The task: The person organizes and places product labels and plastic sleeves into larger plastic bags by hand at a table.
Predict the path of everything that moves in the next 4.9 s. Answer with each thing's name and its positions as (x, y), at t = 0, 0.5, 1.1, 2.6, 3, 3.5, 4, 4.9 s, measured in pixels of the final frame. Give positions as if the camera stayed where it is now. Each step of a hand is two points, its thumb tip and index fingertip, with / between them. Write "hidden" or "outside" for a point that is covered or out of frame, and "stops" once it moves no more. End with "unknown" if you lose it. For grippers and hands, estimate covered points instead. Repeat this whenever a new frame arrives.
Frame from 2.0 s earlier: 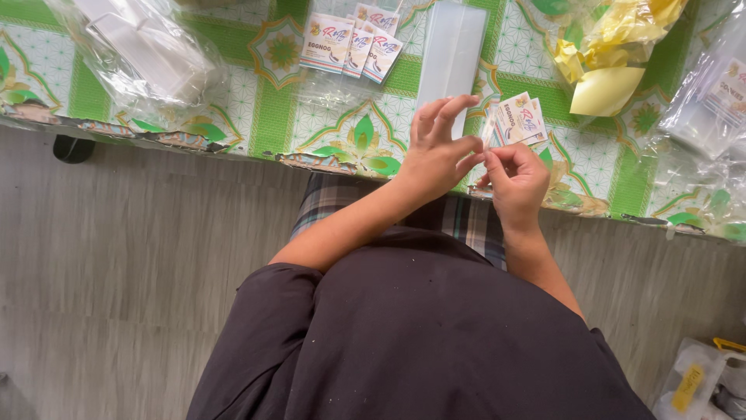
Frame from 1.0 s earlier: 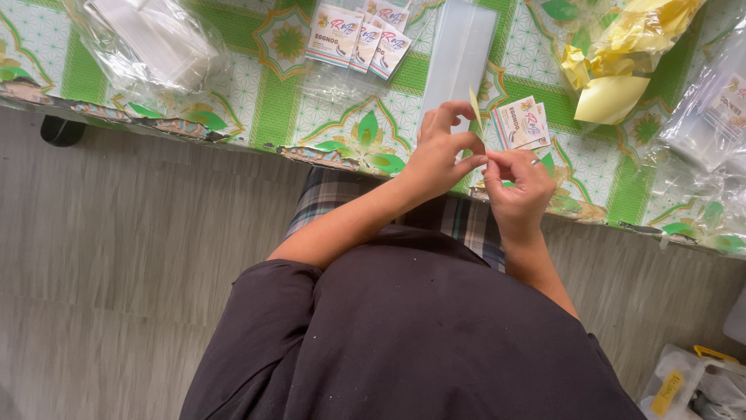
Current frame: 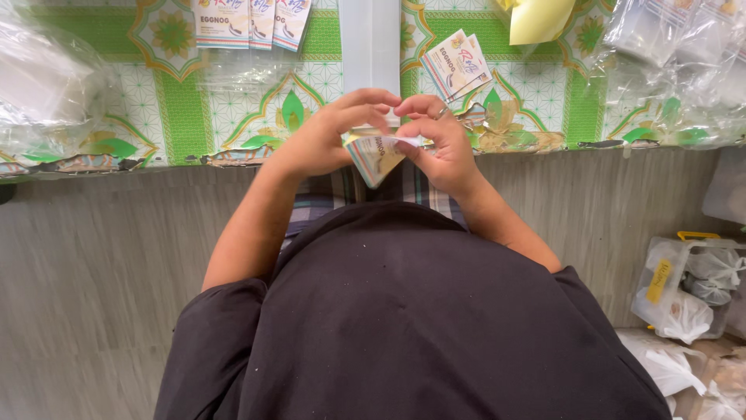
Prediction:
eggnog sticker label: (375, 154) (397, 121) (607, 8) (369, 45) (370, 55) (370, 56) (373, 61) (238, 45)
yellow backing paper: (385, 136) (375, 128) (539, 52) (541, 60) stops
clear plastic sleeve: (371, 47) (371, 47) (371, 47) (371, 47) (371, 47) (371, 47) (371, 47) (244, 59)
left hand: (361, 141)/(378, 115) (385, 124)/(380, 119) (331, 82)/(320, 53) (350, 58)/(339, 59) (357, 53)/(343, 58) (360, 58)/(338, 27) (370, 117)/(365, 73) (208, 68)/(215, 60)
right hand: (403, 143)/(405, 137) (394, 156)/(424, 95) (558, 52)/(636, 11) (385, 73)/(402, 72) (384, 72)/(400, 83) (385, 74)/(406, 57) (434, 70)/(443, 38) (458, 83)/(466, 65)

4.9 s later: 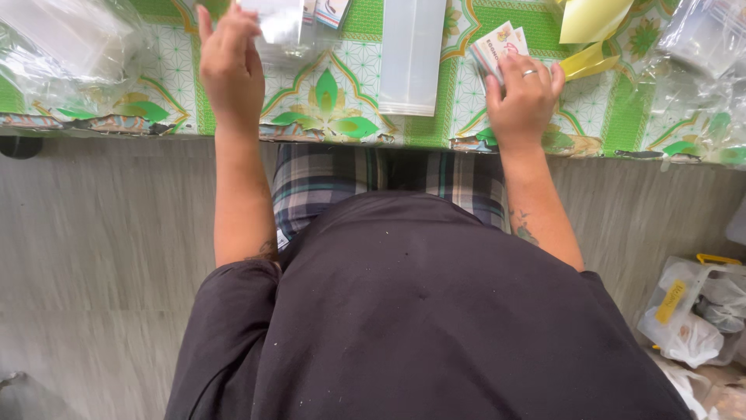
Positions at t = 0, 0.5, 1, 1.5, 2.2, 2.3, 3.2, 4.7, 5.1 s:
eggnog sticker label: (280, 14) (259, 19) stops
eggnog sticker label: (498, 60) (437, 69) (432, 117) (424, 115) (428, 125) (427, 126) (425, 123) (370, 52) (435, 131)
yellow backing paper: hidden (437, 60) (439, 94) (420, 111) (416, 115) (417, 114) (417, 113) (624, 28) (624, 28)
clear plastic sleeve: (283, 29) (259, 41) stops
left hand: (243, 37)/(252, 28) (456, 103)/(494, 76) (432, 109)/(434, 39) (437, 125)/(451, 85) (442, 110)/(434, 107) (441, 108)/(434, 105) (435, 110)/(425, 106) (330, 56)/(320, 51) (425, 119)/(436, 105)
right hand: (493, 78)/(504, 60) (496, 85)/(473, 84) (453, 103)/(457, 71) (443, 105)/(455, 101) (446, 111)/(450, 109) (445, 109)/(450, 109) (448, 109)/(439, 108) outside (435, 107)/(423, 99)

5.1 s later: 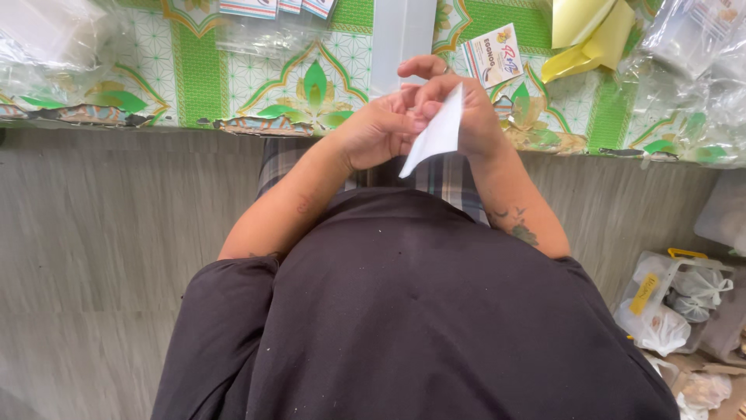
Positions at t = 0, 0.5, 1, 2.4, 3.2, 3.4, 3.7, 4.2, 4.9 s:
eggnog sticker label: (437, 131) (513, 15) (470, 20) (414, 19) (409, 25) (410, 28) (404, 35) (406, 34) (413, 31)
left hand: (421, 118)/(432, 105) (371, 59)/(376, 46) (371, 79)/(361, 48) (395, 41)/(379, 48) (392, 42)/(377, 44) (391, 44)/(376, 43) (388, 49)/(366, 9) unknown
right hand: (432, 107)/(419, 98) (496, 54)/(491, 42) (448, 77)/(461, 42) (421, 33)/(443, 42) (423, 45)/(436, 46) (420, 50)/(435, 48) (415, 59)/(442, 36) (421, 58)/(442, 4) (487, 85)/(484, 49)

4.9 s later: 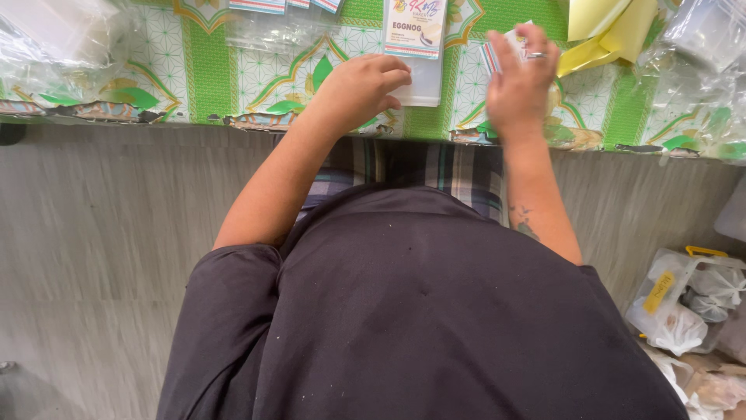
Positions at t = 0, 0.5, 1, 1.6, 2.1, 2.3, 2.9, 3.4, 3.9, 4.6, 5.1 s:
eggnog sticker label: (414, 24) (414, 24) (414, 24) (432, 22) outside outside stops
eggnog sticker label: (506, 50) (513, 52) (512, 53) (510, 51) (514, 52) (522, 53) (522, 53) (494, 55) (505, 51) (461, 99) (449, 107)
clear plastic sleeve: (414, 54) (413, 53) (414, 52) (428, 47) (292, 8) (284, 26) stops
left hand: (396, 105)/(405, 81) (396, 102)/(404, 80) (395, 108)/(408, 79) (385, 52)/(376, 54) (253, 32)/(270, 2) (349, 49)/outside (395, 34)/outside (403, 62)/outside (400, 65)/outside (459, 83)/(473, 61) (447, 102)/(459, 77)
right hand: (493, 77)/(489, 40) (454, 78)/(445, 56) (519, 61)/(536, 29) (498, 74)/(523, 46) (501, 73)/(520, 47) (467, 53)/(493, 12) (435, 59)/(459, 10) (491, 64)/(531, 21) (499, 53)/(533, 23) (495, 76)/(491, 71) (462, 99)/(464, 99)

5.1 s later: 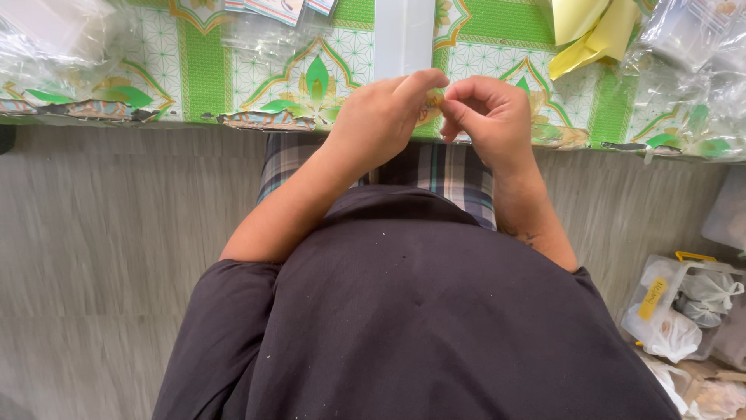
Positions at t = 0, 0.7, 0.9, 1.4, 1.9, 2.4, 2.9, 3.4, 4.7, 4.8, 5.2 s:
eggnog sticker label: (430, 107) (419, 112) (413, 104) (441, 72) (367, 62) (435, 38) (403, 30) (405, 28) outside outside outside
yellow backing paper: (432, 103) (426, 107) (420, 102) (464, 63) (569, 13) (612, 11) (612, 11) (612, 11) (612, 11) (612, 11) (606, 20)
yellow backing paper: (577, 18) (577, 18) (577, 18) (577, 18) (577, 18) (577, 18) (577, 18) (577, 18) (577, 18) (577, 18) (606, 13)
clear plastic sleeve: (403, 39) (403, 39) (403, 39) (403, 39) (403, 39) (403, 39) (403, 39) (403, 39) outside outside outside
left hand: (428, 102)/(438, 77) (424, 112)/(427, 80) (417, 95)/(421, 63) (413, 88)/(403, 87) (344, 45)/(354, 32) (387, 47)/(373, 32) (383, 49)/(372, 53) (386, 47)/outside (338, 35)/outside (334, 30)/outside (524, 9)/outside
right hand: (444, 101)/(447, 100) (443, 106)/(434, 107) (440, 98)/(436, 99) (501, 50)/(492, 58) (465, 37)/outside (434, 47)/(434, 35) (420, 52)/outside (408, 53)/(435, 26) (505, 42)/outside (537, 48)/(588, 6) (571, 30)/(630, 1)

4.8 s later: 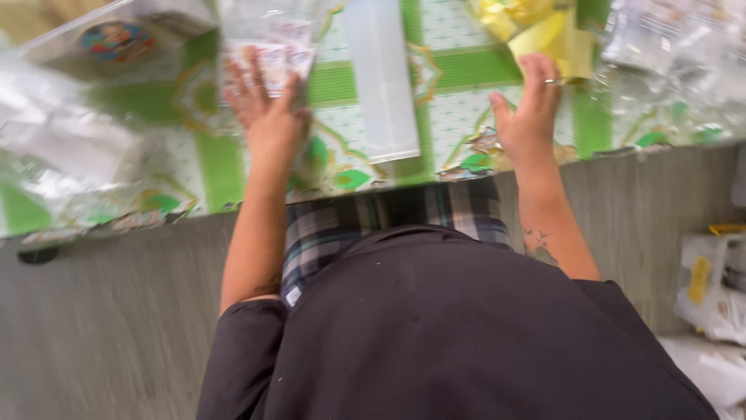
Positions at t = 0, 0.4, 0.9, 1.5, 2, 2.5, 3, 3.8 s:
eggnog sticker label: (259, 73) (313, 30) stops
yellow backing paper: (535, 102) (535, 102) (535, 102) (535, 102) (535, 102) (535, 102) (535, 102) (560, 90)
yellow backing paper: (576, 54) (576, 54) (576, 54) (576, 54) (567, 57) (558, 68) (611, 66) (584, 80)
yellow backing paper: (557, 42) (549, 60) (582, 55) (586, 103) (547, 70) (544, 69) (594, 70) (565, 85)
yellow backing paper: (532, 42) (536, 61) (583, 54) (588, 102) (550, 69) (547, 68) (598, 69) (569, 84)
crumpled yellow paper scraps: (513, 14) (513, 14) (517, 18) (519, 1) hidden hidden hidden outside
crinkled clear plastic bag: (509, 19) (509, 19) (506, 22) (520, 16) outside outside outside outside
clear plastic sleeve: (262, 64) (321, 11) stops
left hand: (313, 115)/(302, 72) (471, 69)/(495, 43) (506, 51)/(501, 29) outside (485, 8)/outside (510, 33)/(509, 19) (537, 21)/(531, 29) (591, 38)/(620, 25)
right hand: (489, 99)/(521, 62) (519, 74)/(564, 44) (575, 43)/(577, 58) (571, 111)/(610, 84) (535, 87)/(571, 58) (536, 89)/(570, 61) (585, 66)/(605, 55) (598, 60)/(599, 44)

